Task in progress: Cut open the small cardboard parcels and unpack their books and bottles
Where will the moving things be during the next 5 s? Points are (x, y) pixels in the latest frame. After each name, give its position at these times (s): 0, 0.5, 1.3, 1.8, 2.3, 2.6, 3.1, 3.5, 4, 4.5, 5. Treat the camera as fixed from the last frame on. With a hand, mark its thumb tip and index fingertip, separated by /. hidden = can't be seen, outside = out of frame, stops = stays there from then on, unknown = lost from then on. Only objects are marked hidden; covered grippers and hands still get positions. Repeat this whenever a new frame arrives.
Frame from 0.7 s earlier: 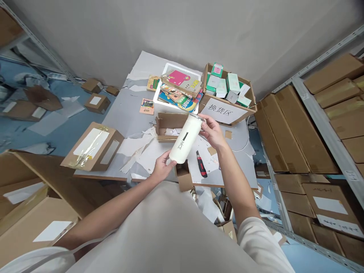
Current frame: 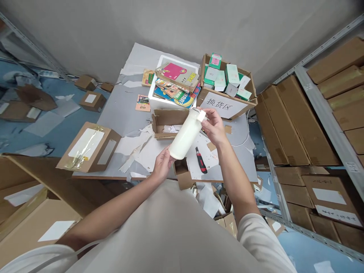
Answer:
cream white bottle: (187, 134) (187, 133) (185, 135) (194, 152) (190, 157) (182, 160) (180, 161) (181, 156) hidden hidden hidden
green and white bottle box: (184, 174) (184, 174) (184, 174) (184, 174) (182, 169) (179, 166) (177, 166) (180, 162) (183, 158) (180, 159) (180, 156)
left hand: (166, 149)/(174, 147) (181, 157)/(173, 146) (167, 151)/(172, 149) (182, 175)/(179, 155) (178, 167)/(176, 154) (178, 166)/(175, 154) (177, 167)/(175, 155) (174, 164)/(170, 151) (180, 166)/(179, 152) (178, 166)/(179, 154) (171, 147)/(176, 139)
right hand: (204, 121)/(201, 112) (201, 116)/(200, 112) (203, 119)/(197, 113) (208, 149)/(214, 140) (199, 163)/(206, 151) (187, 168)/(183, 154) (178, 167)/(179, 157) (184, 170)/(185, 154) (184, 160)/(184, 148) (182, 153)/(179, 148) (180, 165)/(179, 155)

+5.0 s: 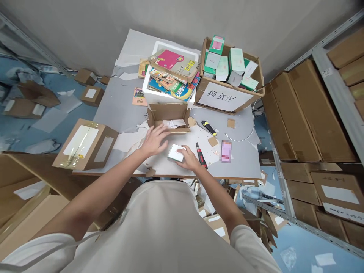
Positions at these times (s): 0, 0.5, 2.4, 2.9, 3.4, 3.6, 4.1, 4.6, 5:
green and white bottle box: (177, 154) (218, 123) (259, 84) (259, 84) (259, 84) (259, 84) (259, 84) hidden hidden
opened cardboard box: (169, 118) (169, 117) (169, 151) (186, 150) (224, 226) (239, 238) stops
crumpled white paper: hidden hidden hidden hidden (173, 144) (173, 144) (173, 144) (181, 147) (175, 164)
torn white paper scrap: hidden hidden hidden hidden (147, 126) (147, 126) (147, 126) (147, 129) (162, 158)
left hand: (167, 144)/(172, 136) (162, 133)/(170, 129) (148, 151)/(147, 142) (170, 157)/(169, 149) unknown
right hand: (177, 163)/(176, 153) (222, 133)/(233, 123) unknown

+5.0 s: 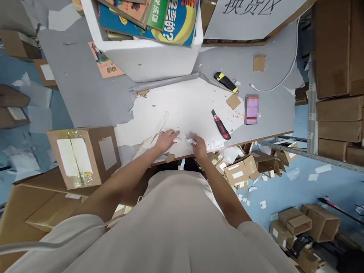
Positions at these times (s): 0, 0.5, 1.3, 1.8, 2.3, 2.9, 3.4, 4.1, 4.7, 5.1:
crumpled white paper: (192, 141) (179, 160) (184, 141) (205, 145) hidden hidden hidden hidden hidden hidden
torn white paper scrap: (176, 139) (161, 156) hidden hidden hidden hidden hidden hidden hidden hidden
strip of used tape: (154, 135) (154, 135) (158, 134) (202, 139) hidden hidden hidden hidden hidden hidden
left hand: (175, 141)/(179, 134) (157, 158)/(161, 148) (151, 139)/(144, 131) (191, 139)/(188, 138) (261, 177)/(257, 166) (269, 159)/(265, 151) (278, 174)/(273, 164) (269, 170)/(260, 161) (258, 167)/(247, 156) (154, 172)/(143, 166)
right hand: (193, 144)/(191, 140) (179, 159)/(176, 146) (183, 146)/(182, 141) (204, 147)/(201, 141) unknown

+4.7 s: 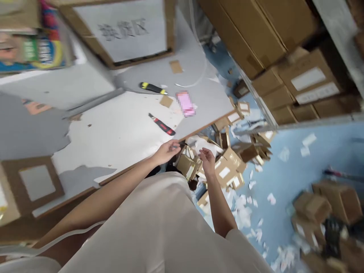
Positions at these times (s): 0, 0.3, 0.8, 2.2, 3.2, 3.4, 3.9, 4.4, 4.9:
taped cardboard parcel with white labels: (26, 188) (26, 188) (24, 186) (125, 138) (129, 140) (128, 140) (126, 140) (131, 140) (127, 138)
left hand: (182, 148)/(181, 142) (64, 183)/(60, 181) unknown
right hand: (202, 152)/(203, 149) (114, 143)/(113, 137) outside (135, 140)/(137, 130) (143, 135)/(142, 135) (143, 148)/(138, 137) (129, 131)/(138, 137) (143, 142)/(141, 129) (133, 133)/(137, 134)

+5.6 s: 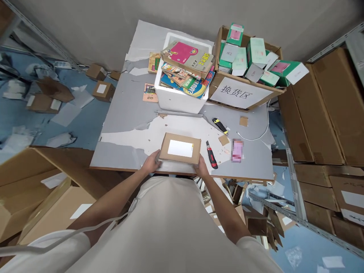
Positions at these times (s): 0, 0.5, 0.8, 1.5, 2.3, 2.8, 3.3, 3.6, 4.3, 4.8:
taped cardboard parcel with white labels: (180, 150) (179, 148) (180, 142) (180, 140) (179, 140) (181, 142) (182, 142) stops
red and black utility knife: (212, 155) (212, 155) (209, 151) (178, 141) (178, 140) (205, 146) (208, 151) (210, 153) (212, 153) (209, 162)
left hand: (161, 160)/(161, 151) (162, 146)/(160, 151) (164, 139)/(162, 143) (170, 154)/(176, 148) (169, 152)/(175, 148) (168, 152)/(176, 148) (174, 154)/(177, 146) (177, 156)/(178, 132) (180, 153)/(178, 132) (180, 153)/(178, 132)
right hand: (194, 165)/(196, 154) (197, 150)/(195, 151) (204, 152)/(209, 147) (179, 147)/(172, 140) (181, 144)/(171, 139) (209, 148)/(198, 144) unknown

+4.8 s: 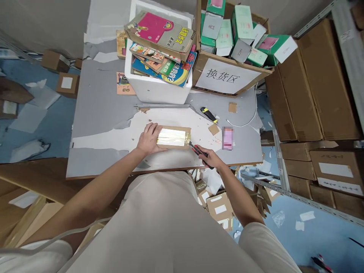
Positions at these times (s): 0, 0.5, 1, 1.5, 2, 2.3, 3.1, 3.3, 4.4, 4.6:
taped cardboard parcel with white labels: (172, 137) (171, 132) (167, 137) (167, 138) (165, 136) (168, 137) (169, 135) (168, 136) (165, 146) (166, 146)
red and black utility knife: (200, 154) (190, 149) (184, 140) (183, 160) (197, 134) (197, 147) (198, 147) (199, 154) (191, 142) (192, 146)
left hand: (168, 149)/(163, 127) (171, 146)/(155, 127) (159, 152)/(154, 142) (163, 121)/(163, 113) (146, 140)/(141, 134) (162, 150)/(161, 123) (165, 148)/(160, 122) (165, 148)/(159, 122) (146, 144)/(147, 144) (143, 147)/(146, 145)
right hand: (199, 157)/(196, 146) (190, 147)/(191, 145) (182, 139)/(184, 138) (182, 156)/(181, 157) (194, 134)/(195, 133) (195, 150)/(198, 138) (197, 153)/(196, 139) (197, 160)/(195, 147) (185, 145)/(190, 143) (186, 150)/(190, 147)

